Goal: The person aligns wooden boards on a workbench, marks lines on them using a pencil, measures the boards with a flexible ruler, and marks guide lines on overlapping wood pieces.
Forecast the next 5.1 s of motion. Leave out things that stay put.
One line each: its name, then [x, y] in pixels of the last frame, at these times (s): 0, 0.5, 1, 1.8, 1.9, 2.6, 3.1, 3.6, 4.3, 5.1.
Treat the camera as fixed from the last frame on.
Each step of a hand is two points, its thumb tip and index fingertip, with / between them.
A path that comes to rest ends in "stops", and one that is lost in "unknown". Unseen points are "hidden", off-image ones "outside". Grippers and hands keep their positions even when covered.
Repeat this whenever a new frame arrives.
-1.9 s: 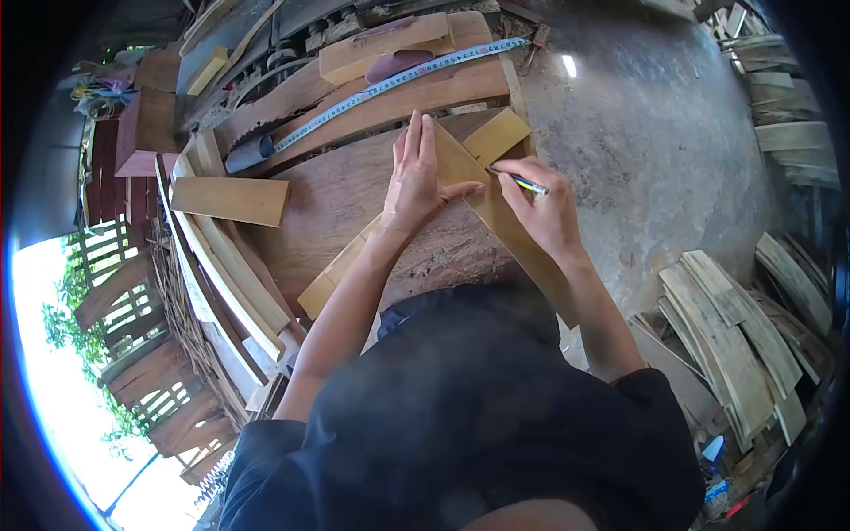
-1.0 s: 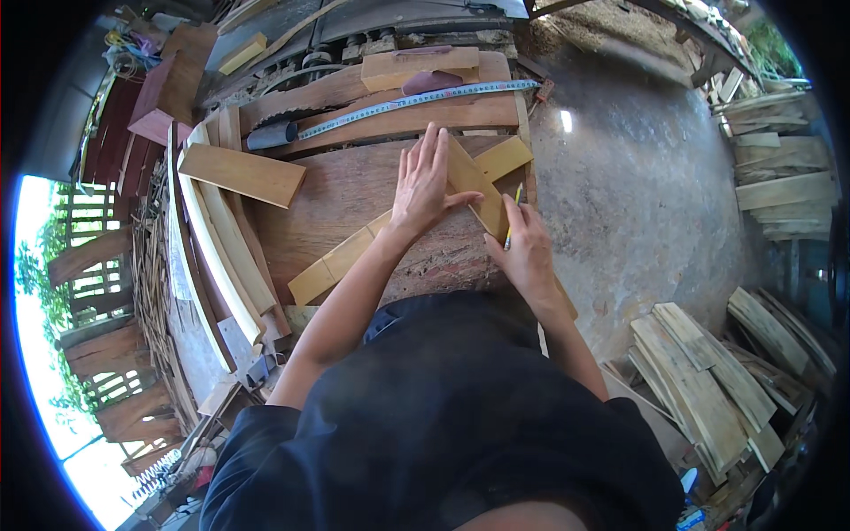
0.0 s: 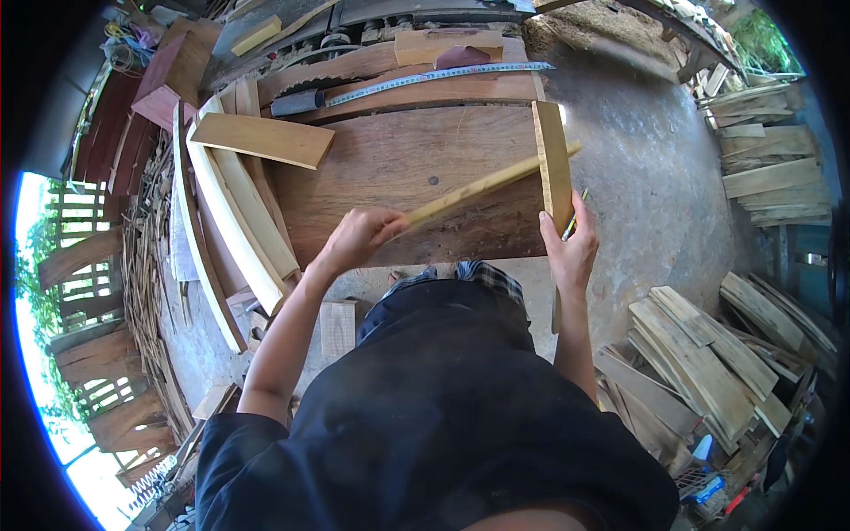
long yellow wooden slat with pencil marks: [471, 191] [456, 183] [438, 189] [505, 156] [507, 155] [514, 149] stops
plain wooden straightedge board: [560, 194] [543, 212] [483, 215] [491, 209] [480, 213] [457, 226] [455, 233] [454, 228] [451, 229] [462, 246]
yellow pencil: [577, 216] [560, 234] [505, 223] [512, 220] [502, 224] [478, 226] [476, 220] [477, 217] [475, 217] [522, 217]
left hand: [405, 228]/[400, 222] [385, 210]/[382, 196] [368, 249]/[358, 212] [430, 219]/[420, 189] [437, 218]/[429, 187] [437, 210]/[419, 156] [443, 220]/[417, 155] stops

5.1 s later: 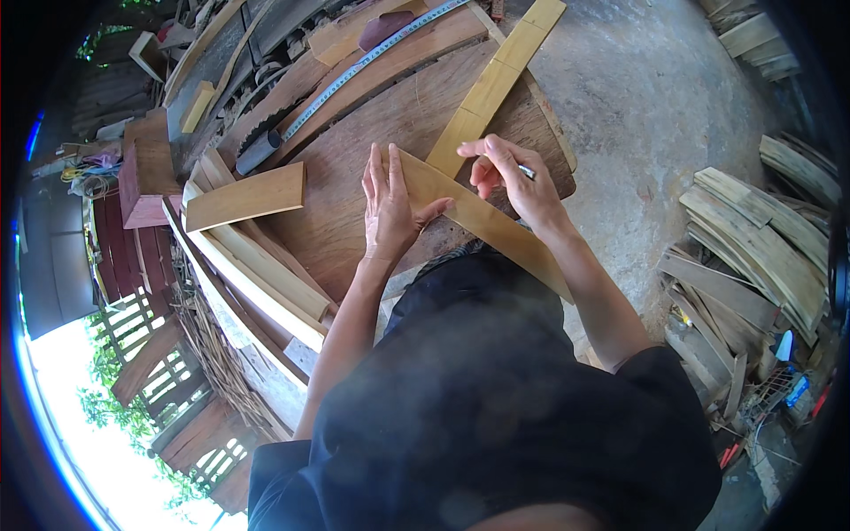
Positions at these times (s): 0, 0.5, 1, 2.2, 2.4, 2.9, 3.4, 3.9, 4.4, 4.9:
long yellow wooden slat with pencil marks: [487, 93] [487, 93] [487, 93] [487, 93] [487, 93] [487, 93] [487, 93] [491, 85] [444, 147] [452, 128]
plain wooden straightedge board: [478, 216] [478, 219] [482, 218] hidden hidden hidden [484, 212] [513, 156] [511, 169] [468, 200]
yellow pencil: [522, 170] [459, 166] [460, 160] [486, 172] [466, 158] [464, 158] [508, 186] [543, 172] [539, 179] [487, 186]
right hand: [491, 141]/[462, 154] [438, 162]/[442, 159] [441, 156]/[444, 155] [465, 170]/[468, 173] [446, 154]/[449, 156] [442, 156]/[445, 156] [473, 197]/[484, 174] [513, 187]/[530, 145] [512, 197]/[527, 154] [477, 222]/[475, 177]

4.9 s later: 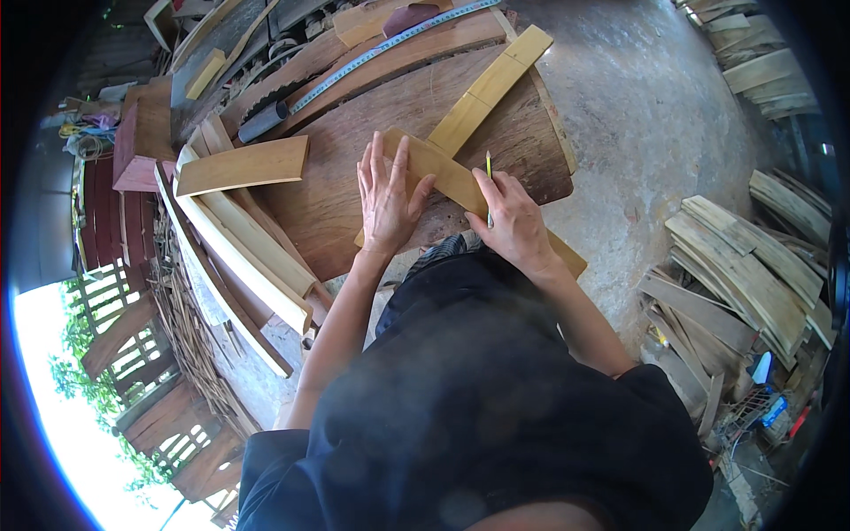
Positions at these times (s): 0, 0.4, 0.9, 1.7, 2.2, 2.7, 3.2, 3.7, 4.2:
left hand: [434, 182]/[409, 139] [435, 176]/[395, 130] stops

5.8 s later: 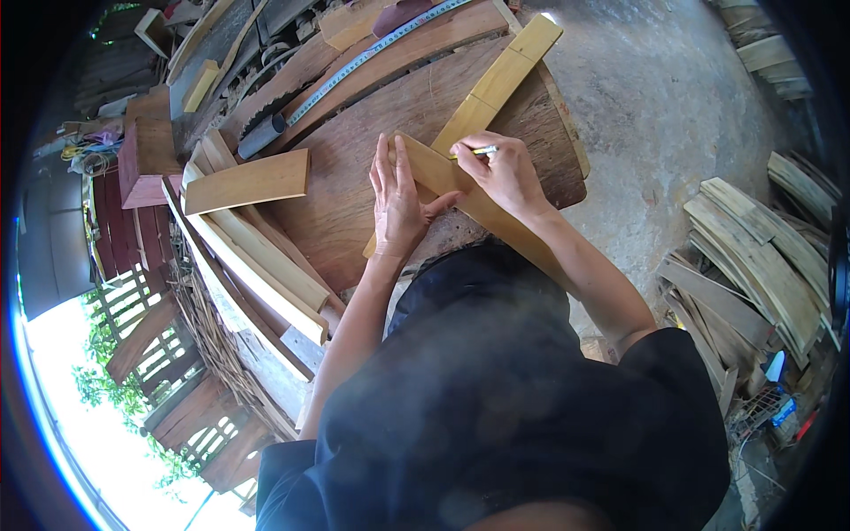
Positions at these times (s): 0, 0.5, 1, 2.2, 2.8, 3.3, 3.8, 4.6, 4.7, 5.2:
long yellow wooden slat with pencil marks: [465, 123] [465, 123] [465, 123] [465, 123] [465, 123] [465, 123] [451, 143] [454, 130] stops
plain wooden straightedge board: [482, 208] [483, 208] [484, 208] hidden [485, 208] [473, 197] [539, 137] [464, 184] stops
yellow pencil: [475, 151] [486, 152] [488, 153] [483, 155] [480, 144] [492, 192] [564, 157] [484, 180] stops
right hand: [453, 146]/[457, 145] [463, 150]/[464, 149] [464, 153]/[467, 153] [467, 154]/[470, 153] [459, 145]/[463, 147] [472, 220]/[479, 171] [534, 163]/[554, 124] [470, 204]/[472, 161] stops

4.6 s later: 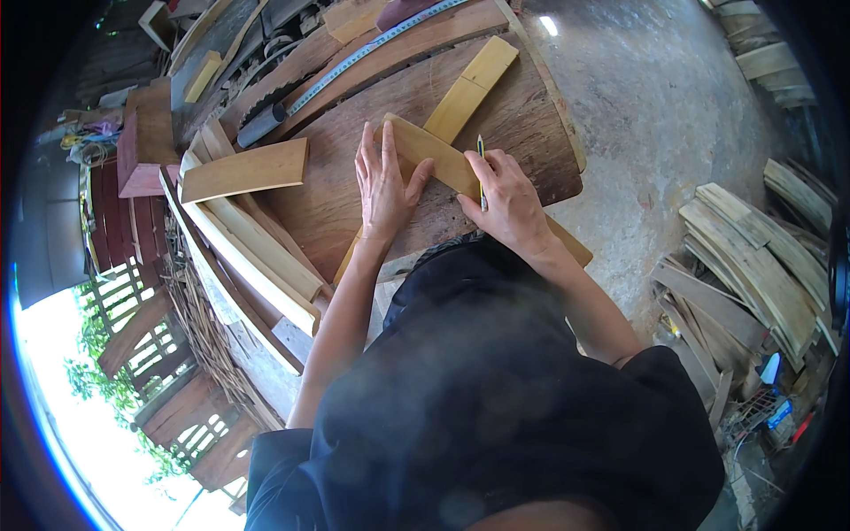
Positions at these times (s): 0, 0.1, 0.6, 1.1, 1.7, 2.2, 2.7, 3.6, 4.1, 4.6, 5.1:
plain wooden straightedge board: [462, 177] [462, 175] [459, 175] [459, 177] [471, 188] [478, 191] hidden hidden hidden [478, 191] [479, 190]
yellow pencil: [482, 173] [482, 172] [481, 171] [480, 167] [489, 152] [458, 123] [465, 132] [453, 122] [485, 142] [453, 125] [458, 126]
left hand: [430, 164]/[387, 122] [433, 162]/[388, 120] [434, 166]/[388, 122] [442, 172]/[387, 122] [449, 175]/[384, 122] [451, 173]/[386, 121] unknown
right hand: [467, 196]/[470, 153] [468, 196]/[471, 153] [467, 198]/[473, 155] [465, 201]/[471, 156] [470, 155]/[477, 119] [438, 125]/[438, 119] [448, 134]/[445, 127] [438, 127]/[435, 122] [466, 143]/[465, 138] [435, 126]/[433, 124] [444, 130]/[441, 125]

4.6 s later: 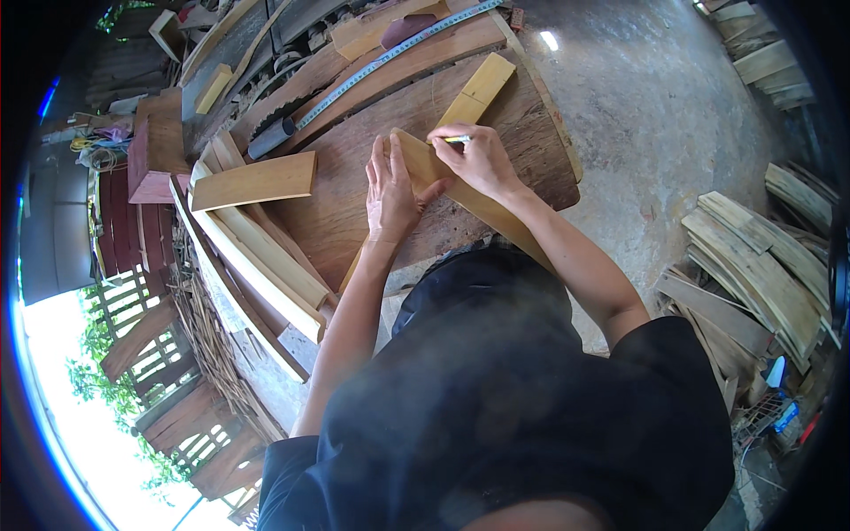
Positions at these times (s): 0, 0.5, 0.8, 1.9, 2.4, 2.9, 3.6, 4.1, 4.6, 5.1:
plain wooden straightedge board: [478, 203] [478, 203] [479, 202] [497, 141] stops
yellow pencil: [453, 139] [457, 141] [499, 166] [517, 134] stops
left hand: [451, 183]/[390, 134] [451, 183]/[391, 133] [449, 183]/[389, 135] [474, 126]/[419, 87] unknown
right hand: [435, 140]/[433, 139] [444, 145]/[441, 140] [473, 171]/[470, 166] [503, 163]/[508, 121] [506, 166]/[508, 122] stops

